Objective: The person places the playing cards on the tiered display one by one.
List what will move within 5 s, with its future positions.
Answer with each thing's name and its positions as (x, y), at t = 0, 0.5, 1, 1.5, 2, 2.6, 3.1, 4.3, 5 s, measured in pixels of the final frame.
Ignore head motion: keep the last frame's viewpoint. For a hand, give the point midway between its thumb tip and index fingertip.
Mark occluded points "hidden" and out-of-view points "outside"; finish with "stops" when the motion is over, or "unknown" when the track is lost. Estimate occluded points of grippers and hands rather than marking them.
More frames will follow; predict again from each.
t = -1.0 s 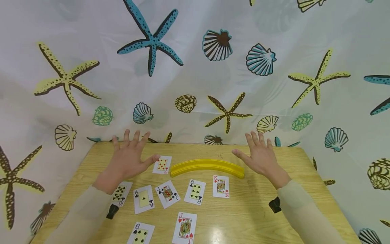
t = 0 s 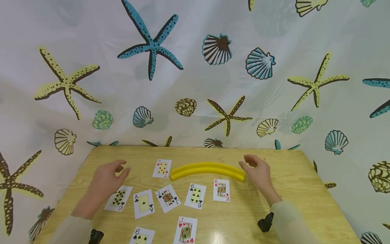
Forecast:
ten of spades playing card: (119, 198) (119, 198) (119, 198) (120, 198) (119, 197) (118, 197) (119, 196) (126, 187) (148, 170)
left hand: (126, 162) (116, 175) (114, 182) (115, 183) (117, 183) (116, 183) (116, 182) (120, 171) (139, 159)
right hand: (227, 155) (229, 163) (228, 167) (227, 169) stops

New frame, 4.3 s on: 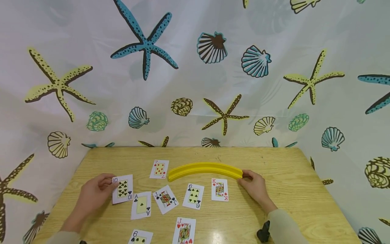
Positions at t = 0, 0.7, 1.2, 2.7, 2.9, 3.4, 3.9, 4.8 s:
ten of spades playing card: (122, 189) (144, 172) (166, 166) (219, 158) (224, 157) (231, 158) (236, 160) (236, 163)
left hand: (116, 173) (135, 160) (156, 154) (204, 148) (208, 147) (216, 147) (219, 150) (219, 152)

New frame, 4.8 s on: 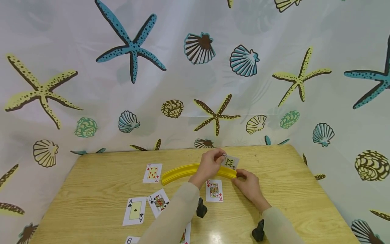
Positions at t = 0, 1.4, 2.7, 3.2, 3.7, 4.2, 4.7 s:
left hand: (213, 153) (188, 149) (133, 181) (129, 191) (129, 195) stops

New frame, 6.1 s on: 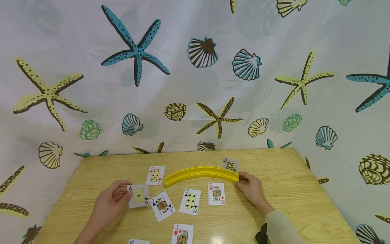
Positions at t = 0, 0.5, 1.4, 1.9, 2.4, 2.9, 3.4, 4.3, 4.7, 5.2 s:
ace of clubs playing card: (138, 196) (153, 184) (181, 171) (192, 166) (199, 164) (206, 162) (209, 162) stops
left hand: (130, 181) (143, 172) (169, 161) (179, 158) (186, 155) (191, 154) (195, 153) stops

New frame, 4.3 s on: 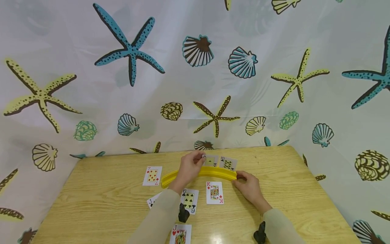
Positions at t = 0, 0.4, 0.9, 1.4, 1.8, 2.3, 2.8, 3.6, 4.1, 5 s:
left hand: (195, 154) (195, 154) (194, 154) (191, 154) (180, 153) (163, 155) (151, 160) (147, 165) stops

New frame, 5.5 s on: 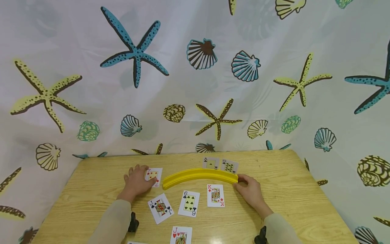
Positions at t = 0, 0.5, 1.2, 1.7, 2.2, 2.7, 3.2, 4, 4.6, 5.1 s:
seven of diamonds playing card: (153, 177) (154, 176) (155, 166) (163, 162) (173, 161) (181, 162) (187, 162) (190, 164) stops
left hand: (147, 168) (144, 163) (146, 155) (153, 152) (161, 152) (168, 153) (174, 155) (177, 156) stops

